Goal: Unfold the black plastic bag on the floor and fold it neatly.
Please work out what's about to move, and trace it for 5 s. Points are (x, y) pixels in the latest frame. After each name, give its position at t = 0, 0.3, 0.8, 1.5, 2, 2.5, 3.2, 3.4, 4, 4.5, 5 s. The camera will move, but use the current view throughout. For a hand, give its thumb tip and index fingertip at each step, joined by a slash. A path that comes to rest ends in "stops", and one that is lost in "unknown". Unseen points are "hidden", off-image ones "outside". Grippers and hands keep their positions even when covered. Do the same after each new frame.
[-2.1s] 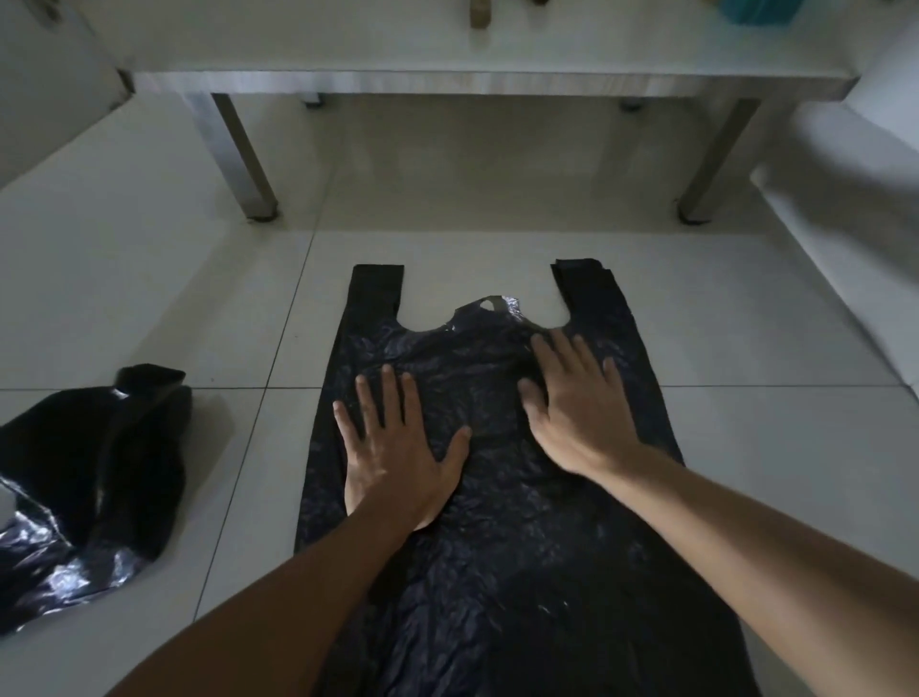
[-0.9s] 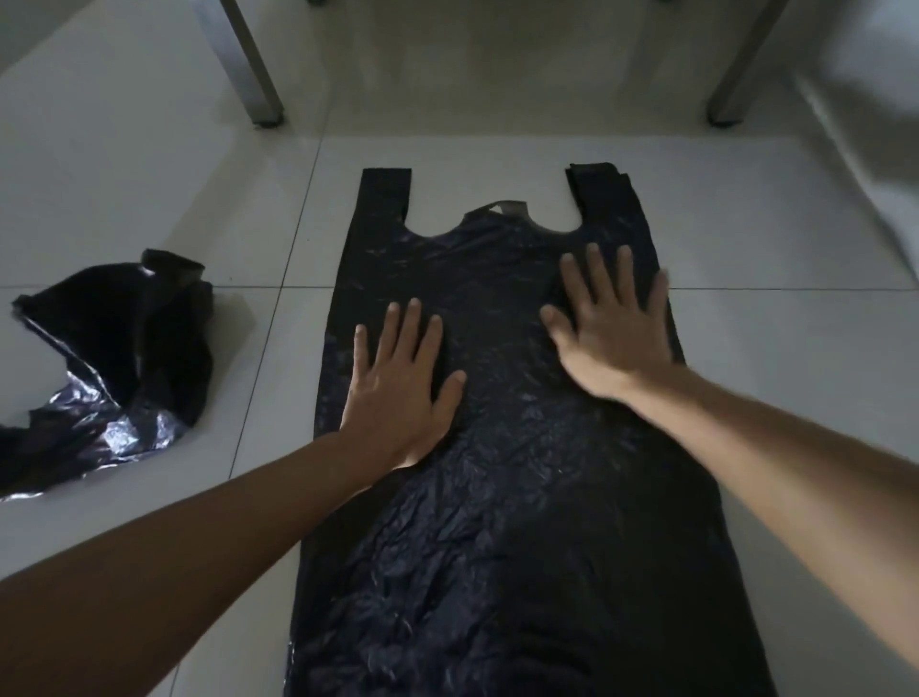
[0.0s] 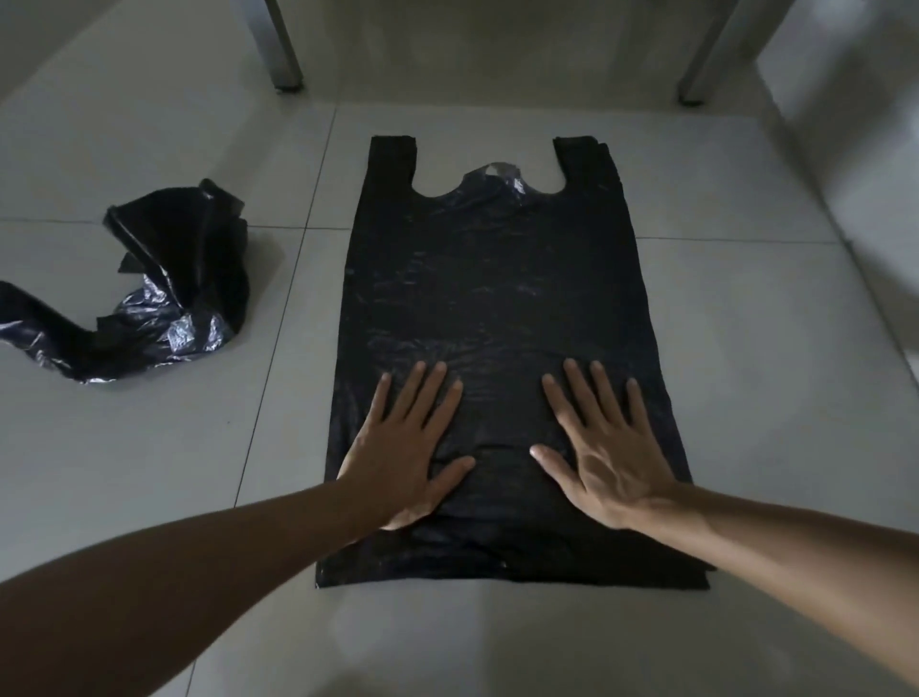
black plastic bag: (500, 366) (502, 373) (496, 228) stops
black plastic bag: (165, 295) (165, 295) (165, 295) (146, 311) (187, 254) (283, 290) (452, 329) (468, 379) (453, 362) (496, 393) (496, 396)
left hand: (468, 454)/(450, 386) (468, 485)/(447, 395) (281, 305)/(255, 284) (117, 355)/(108, 304) (118, 280)/(74, 283) (149, 294)/(98, 287) (319, 468)/(358, 460) (341, 535)/(442, 497) (397, 455)/(365, 373) (398, 428)/(360, 347) (360, 499)/(338, 497)
right hand: (536, 442)/(553, 384) (539, 479)/(555, 412) (384, 335)/(397, 258) (139, 243)/(166, 238) (321, 211)/(314, 176) (445, 249)/(451, 240) (608, 297)/(609, 289) (575, 302)/(611, 302) (565, 358)/(572, 343) (648, 505)/(660, 471) (649, 495)/(671, 483)

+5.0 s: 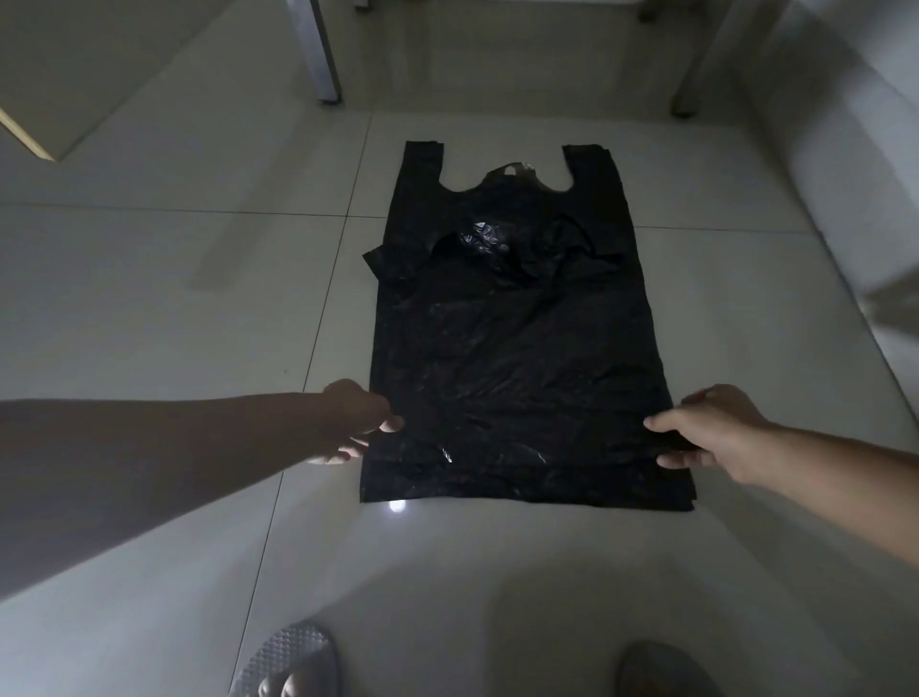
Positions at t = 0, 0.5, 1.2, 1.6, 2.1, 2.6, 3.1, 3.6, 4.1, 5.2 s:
black plastic bag: (514, 345) (515, 350) (520, 329) (518, 344) (519, 365) (521, 354) (517, 355) (518, 348) (520, 350) (513, 353)
left hand: (400, 428)/(381, 427) (395, 419)/(374, 424) (394, 393)/(382, 399) (402, 434)/(398, 415) (399, 472)/(378, 430) (505, 424)/(506, 376) (468, 427)/(454, 358) (511, 444)/(497, 380) (472, 422)/(450, 361) (477, 316)/(468, 275)
right hand: (644, 429)/(663, 421) (659, 436)/(653, 434) (653, 408)/(657, 421) (660, 452)/(654, 433) (663, 480)/(680, 445) (569, 434)/(556, 392) (571, 434)/(576, 377) (541, 431)/(536, 379) (591, 425)/(592, 370) (548, 356)/(560, 310)

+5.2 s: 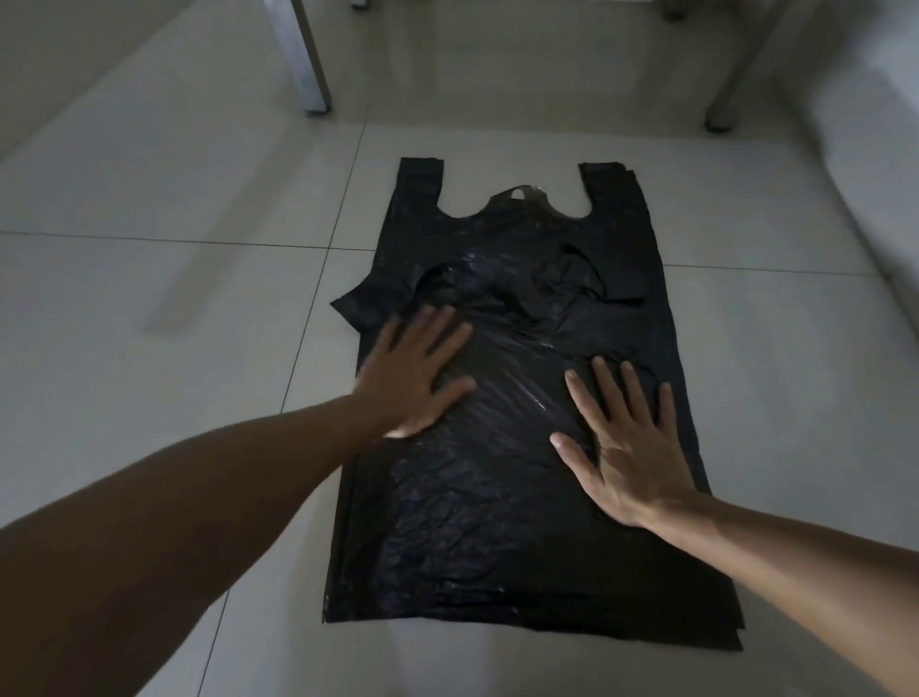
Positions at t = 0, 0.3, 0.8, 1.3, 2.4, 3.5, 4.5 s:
black plastic bag: (517, 424) (515, 423) (521, 421) (521, 404) (521, 354) (516, 346) (517, 344)
left hand: (474, 380)/(466, 324) (456, 320)/(429, 273) (490, 347)/(468, 292) (486, 297)/(468, 261) (478, 257)/(434, 214) stops
right hand: (560, 432)/(575, 371) (554, 433)/(572, 376) (566, 295)/(584, 272) (569, 290)/(578, 272) (586, 178)/(614, 194) (521, 234)/(519, 208) (580, 227)/(616, 199)

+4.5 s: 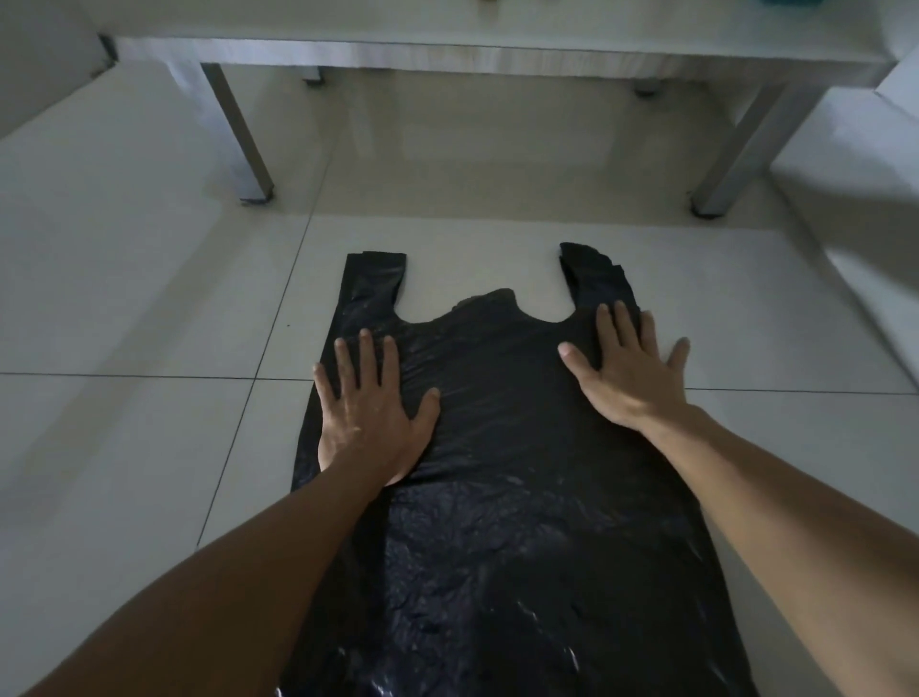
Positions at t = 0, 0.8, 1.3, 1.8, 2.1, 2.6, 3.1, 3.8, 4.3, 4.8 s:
black plastic bag: (495, 496) (493, 495) (490, 484) (495, 524) (508, 559) (509, 602) (509, 663) (509, 690) (509, 690) (509, 608)
left hand: (434, 386)/(384, 332) (444, 342)/(394, 288) (389, 278)/(336, 245) (436, 352)/(381, 300) (497, 493)/(459, 408) (471, 572)/(430, 470) outside/(449, 660) outside outside (558, 503)/(541, 414)
right hand: (566, 344)/(605, 304) (548, 404)/(574, 348) (548, 403)/(575, 346) (547, 403)/(574, 348) (554, 405)/(579, 347) (571, 547)/(591, 460) outside/(567, 651) outside outside (615, 430)/(613, 403)

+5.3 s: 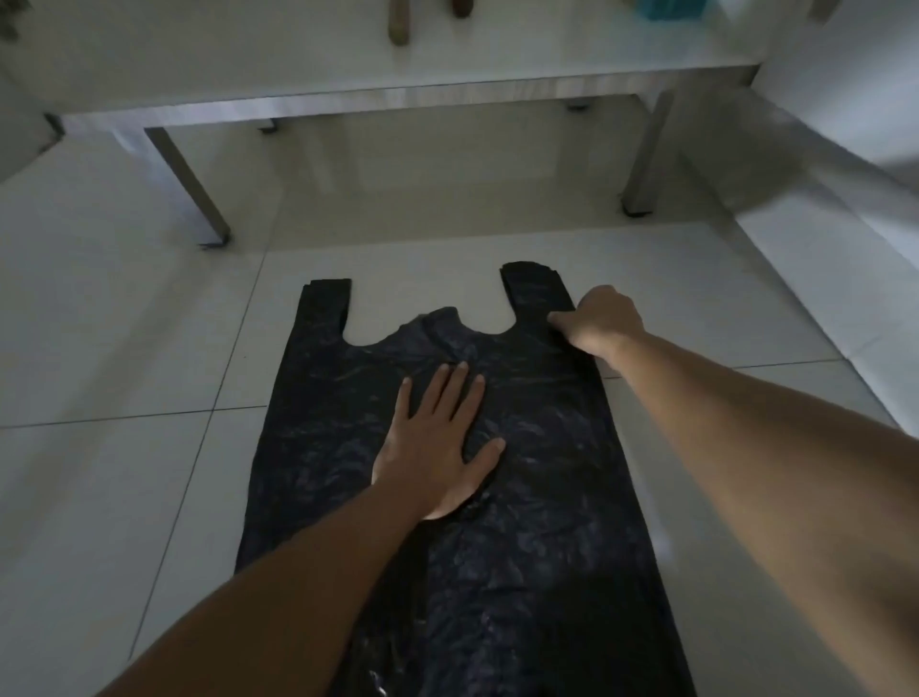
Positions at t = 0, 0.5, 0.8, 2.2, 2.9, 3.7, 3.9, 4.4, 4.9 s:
black plastic bag: (452, 525) (463, 500) (462, 503) (449, 515) (427, 490) (427, 499) (436, 501) (441, 549) (443, 553)
left hand: (500, 436)/(479, 369) (502, 432)/(478, 368) (500, 432)/(483, 369) (461, 433)/(446, 369) (331, 336)/(294, 314) (325, 304)/(303, 285) (305, 319)/(281, 262) (297, 434)/(316, 408) (376, 463)/(354, 385)
right hand: (552, 317)/(577, 327) (519, 304)/(532, 309) (540, 274)/(550, 263) (485, 382)/(526, 340) (480, 382)/(523, 338) (478, 383)/(523, 339) (479, 384)/(525, 338) (514, 452)/(528, 396) (538, 439)/(532, 420)

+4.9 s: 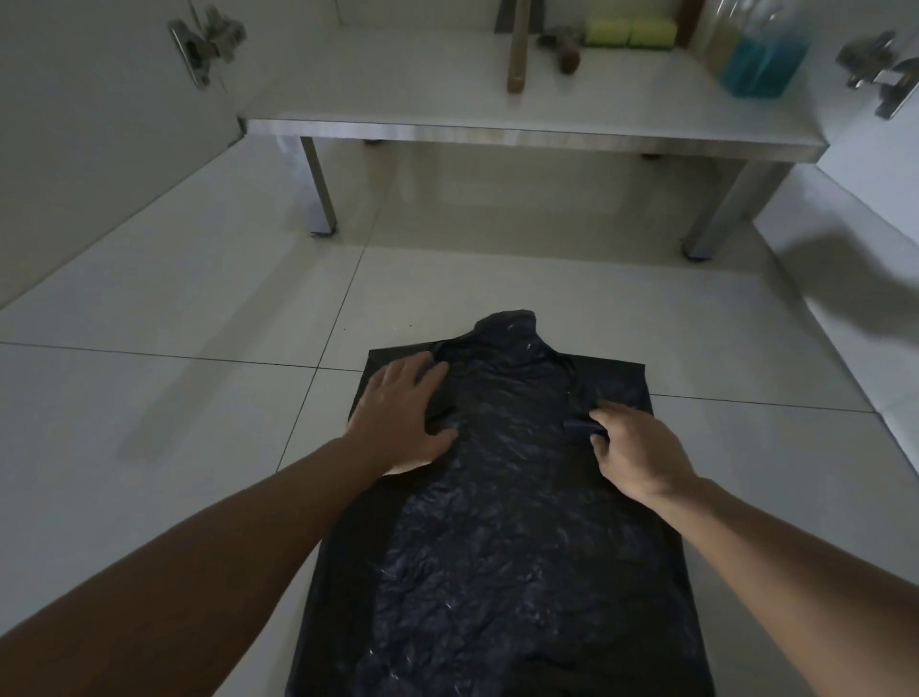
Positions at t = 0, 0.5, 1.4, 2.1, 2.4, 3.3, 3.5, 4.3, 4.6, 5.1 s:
black plastic bag: (503, 510) (504, 518) (503, 548) (504, 556) (502, 555) (521, 536) (525, 520) (527, 543) (518, 545) (526, 544)
left hand: (455, 428)/(442, 364) (412, 395)/(432, 388) (400, 447)/(404, 424) (454, 416)/(435, 362) (444, 444)/(419, 383) (396, 350)/(399, 342) (387, 370)/(391, 365) (457, 441)/(450, 412) (498, 447)/(495, 398) (426, 450)/(401, 396)
right hand: (590, 434)/(585, 419) (614, 413)/(608, 409) (624, 457)/(613, 451) (577, 410)/(589, 373) (561, 438)/(584, 395) (648, 370)/(653, 357) (686, 392)/(683, 378) (594, 458)/(588, 425) (511, 445)/(524, 398) (596, 454)/(613, 408)

